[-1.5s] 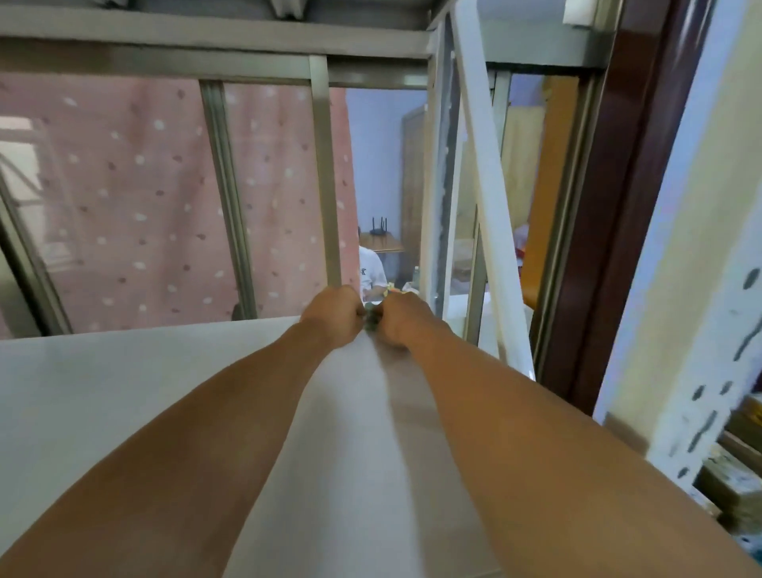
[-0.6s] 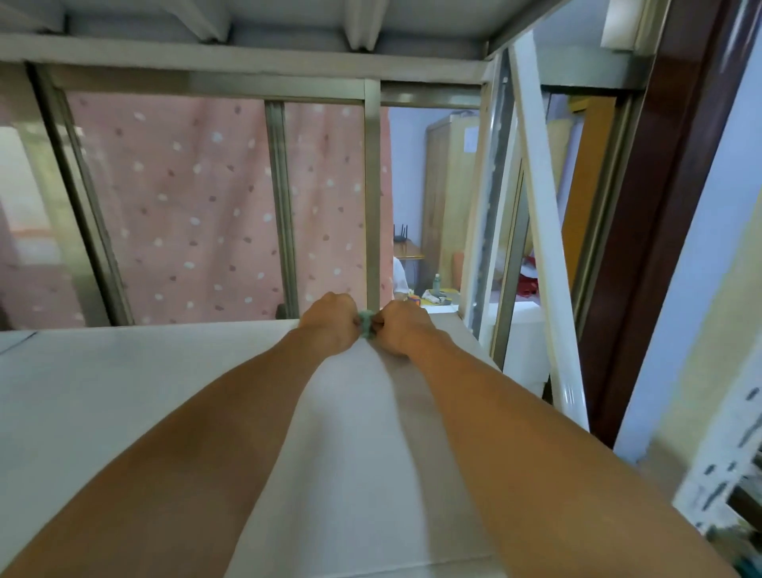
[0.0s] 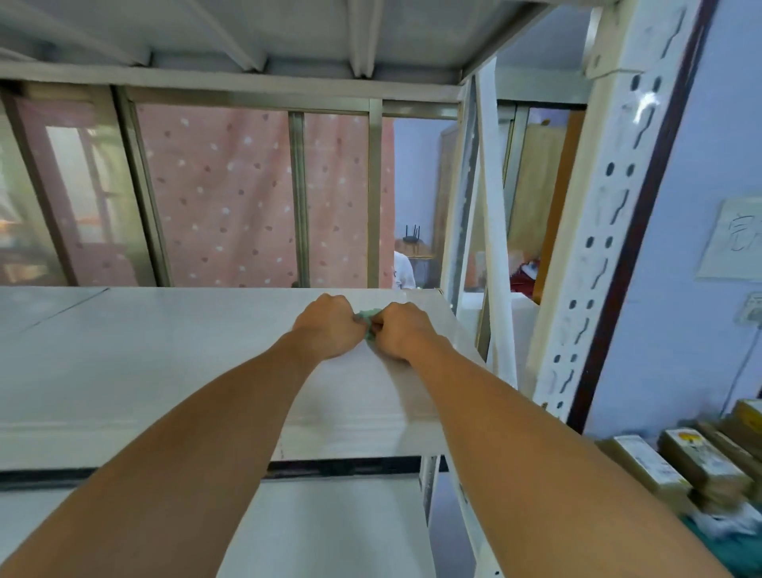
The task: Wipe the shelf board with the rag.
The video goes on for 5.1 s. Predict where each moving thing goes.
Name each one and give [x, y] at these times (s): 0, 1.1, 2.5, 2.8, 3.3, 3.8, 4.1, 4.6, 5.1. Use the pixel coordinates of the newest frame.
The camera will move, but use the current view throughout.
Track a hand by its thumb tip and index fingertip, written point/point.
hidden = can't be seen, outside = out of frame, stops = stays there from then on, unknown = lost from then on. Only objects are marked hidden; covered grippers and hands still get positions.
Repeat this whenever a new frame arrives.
green rag: [369, 322] [260, 410] [306, 298] [308, 289] [273, 285] [240, 291] [220, 302] [162, 344] [58, 399]
left hand: [359, 322]/[345, 334] [255, 409]/[207, 435] [299, 295]/[288, 295] [302, 283]/[292, 286] [264, 286]/[257, 287] [230, 286]/[226, 283] [206, 296]/[203, 291] [140, 342]/[134, 344] [22, 401]/outside
right hand: [374, 327]/[375, 330] [279, 412]/[287, 421] [304, 300]/[311, 304] [305, 288]/[313, 289] [275, 289]/[286, 289] [241, 291]/[249, 293] [219, 305]/[228, 305] [162, 348]/[178, 351] [50, 406]/[88, 404]

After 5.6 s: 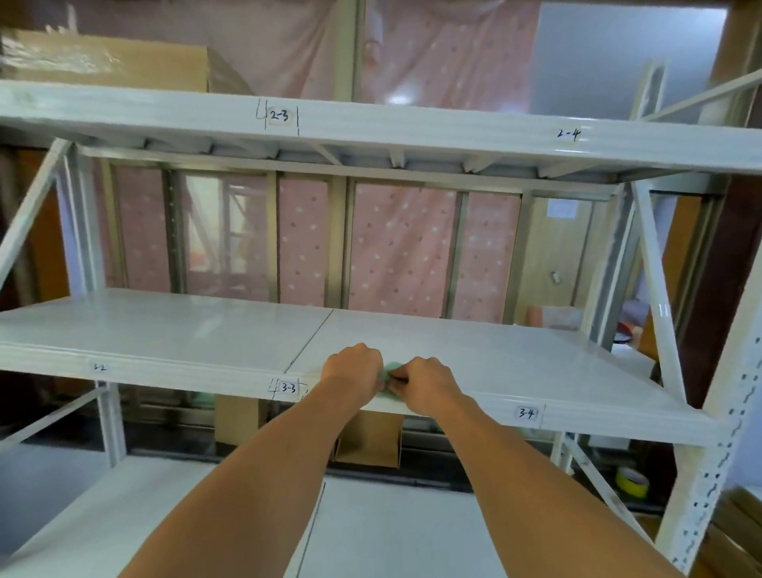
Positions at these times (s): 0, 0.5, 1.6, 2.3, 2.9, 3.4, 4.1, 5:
green rag: [391, 377] [364, 364] [364, 325] [367, 313] [342, 312] [328, 323] [286, 345] [246, 350]
left hand: [374, 375]/[365, 373] [346, 363]/[344, 358] [345, 320]/[349, 317] [356, 310]/[359, 311] [333, 308]/[331, 307] [315, 316]/[314, 315] [271, 339]/[272, 335] [228, 344]/[228, 341]
right hand: [387, 374]/[387, 377] [365, 358]/[369, 362] [362, 322]/[364, 326] [372, 315]/[369, 311] [347, 311]/[349, 312] [329, 320]/[332, 319] [287, 345]/[291, 343] [247, 348]/[254, 348]

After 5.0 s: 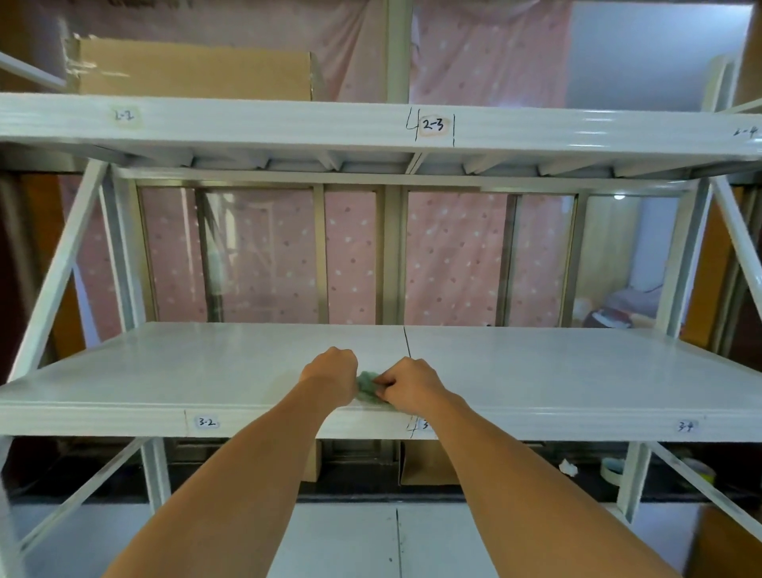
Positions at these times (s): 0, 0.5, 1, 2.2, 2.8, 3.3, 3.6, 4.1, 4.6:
green rag: [368, 386] [352, 353] [353, 336] [321, 327] [291, 335] [261, 357] [239, 370] [199, 387] [185, 390]
left hand: [348, 381]/[345, 377] [333, 346]/[332, 343] [338, 332]/[338, 325] [306, 322]/[306, 319] [272, 332]/[275, 327] [237, 352]/[243, 345] [217, 363]/[222, 357] [172, 385]/[175, 381] [160, 389]/[159, 384]
right hand: [373, 384]/[372, 383] [353, 354]/[355, 352] [361, 337]/[357, 335] [325, 327]/[325, 330] [296, 335]/[296, 333] [268, 357]/[269, 356] [250, 371]/[248, 368] [211, 388]/[215, 386] [199, 390]/[199, 390]

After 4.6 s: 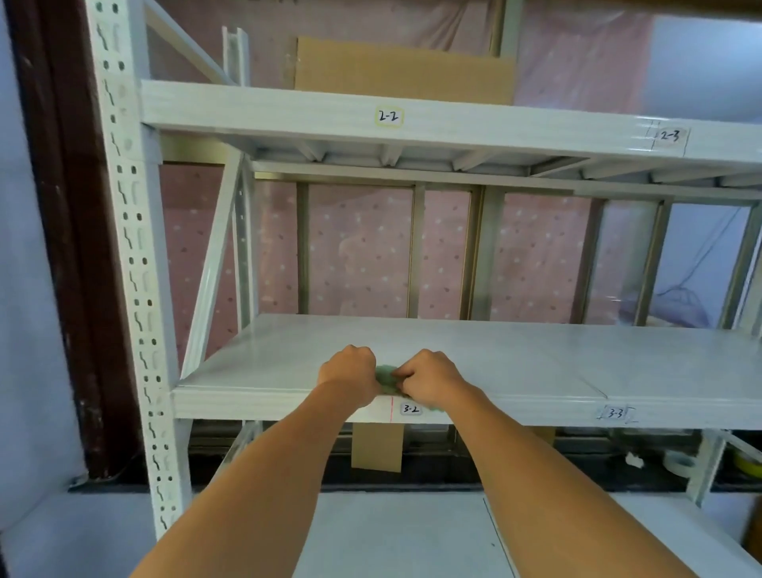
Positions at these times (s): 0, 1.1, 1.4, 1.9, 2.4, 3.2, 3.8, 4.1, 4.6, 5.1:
green rag: [387, 379] [344, 354] [346, 343] [350, 321] [345, 315] [299, 314] [282, 315] [274, 325] [258, 348] [240, 369]
left hand: [367, 378]/[363, 373] [324, 347]/[323, 344] [326, 337]/[327, 334] [336, 319]/[335, 316] [334, 310]/[331, 308] [284, 310]/[283, 311] [262, 311]/[266, 312] [254, 323]/[257, 321] [232, 344]/[239, 342] [211, 366]/[218, 358]
right hand: [400, 379]/[391, 380] [351, 355]/[348, 350] [353, 344]/[349, 339] [358, 324]/[354, 321] [351, 316]/[346, 317] [308, 315]/[305, 316] [278, 318]/[281, 323] [269, 328]/[266, 336] [254, 350]/[253, 355] [235, 368]/[242, 375]

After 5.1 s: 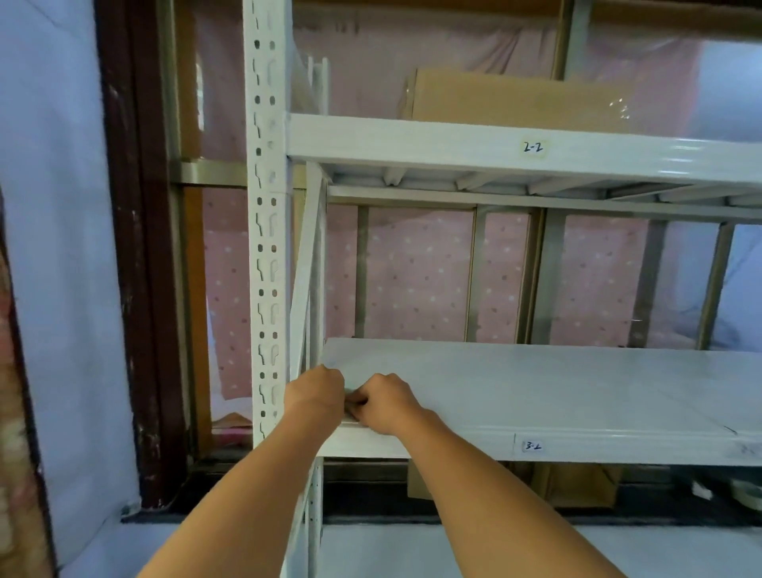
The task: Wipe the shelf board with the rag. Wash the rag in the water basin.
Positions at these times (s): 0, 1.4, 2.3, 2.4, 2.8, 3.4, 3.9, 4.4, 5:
green rag: [350, 402] outside outside outside outside outside outside [757, 334] outside
left hand: [322, 399]/[325, 390] outside outside outside [761, 303]/[755, 286] [748, 298]/[731, 307] [740, 297]/[755, 303] [758, 301]/[757, 310] outside
right hand: [347, 401]/[350, 408] outside outside outside outside outside outside/[760, 299] outside/[743, 292] outside

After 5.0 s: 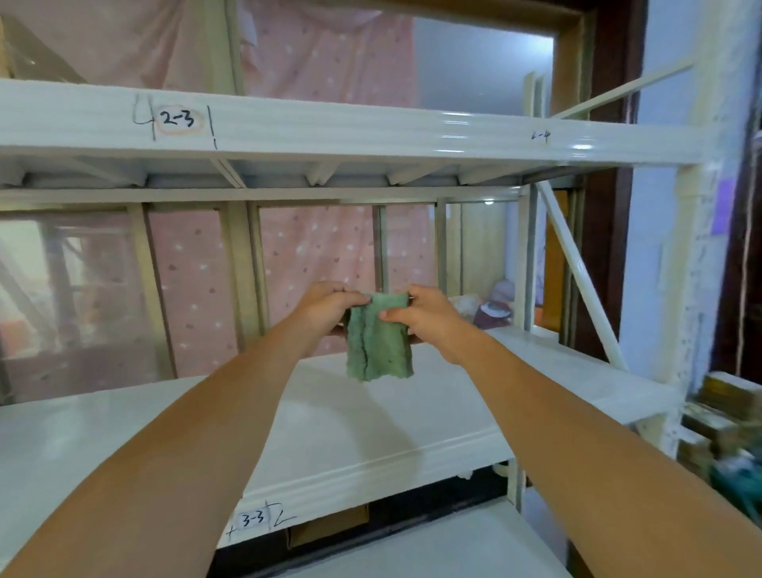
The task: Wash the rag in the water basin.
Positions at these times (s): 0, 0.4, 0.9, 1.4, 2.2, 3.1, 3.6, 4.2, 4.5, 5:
green rag: [380, 337] [576, 354] outside outside outside outside outside outside outside outside
left hand: [371, 300]/[365, 305] [564, 309]/[558, 316] outside outside outside outside outside outside outside outside
right hand: [377, 316]/[385, 305] [584, 331]/[581, 325] outside outside outside outside outside outside outside outside

